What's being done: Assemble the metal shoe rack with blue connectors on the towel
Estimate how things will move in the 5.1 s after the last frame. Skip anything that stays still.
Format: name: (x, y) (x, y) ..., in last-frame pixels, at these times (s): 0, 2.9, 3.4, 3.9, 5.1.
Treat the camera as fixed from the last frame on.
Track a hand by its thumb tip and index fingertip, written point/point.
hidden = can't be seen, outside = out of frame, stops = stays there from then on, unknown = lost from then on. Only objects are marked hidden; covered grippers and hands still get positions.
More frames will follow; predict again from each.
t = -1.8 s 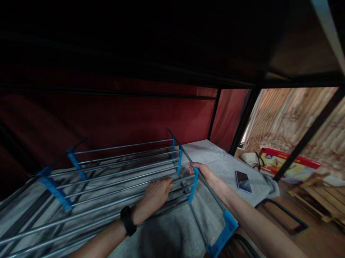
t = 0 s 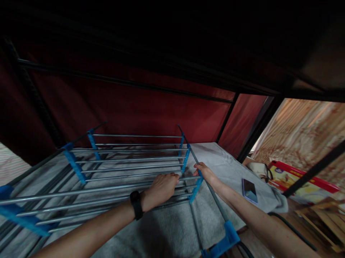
metal shoe rack with blue connectors: (132, 179) (126, 181) (126, 183) (132, 183) (134, 185)
left hand: (176, 182)/(178, 185) (19, 212)/(29, 207) (6, 194)/(16, 194) (28, 192)/(35, 193) (45, 197)/(41, 194)
right hand: (194, 166)/(194, 167) (134, 194)/(130, 188) (141, 194)/(135, 191) (146, 192)/(139, 190) (151, 190)/(142, 188)

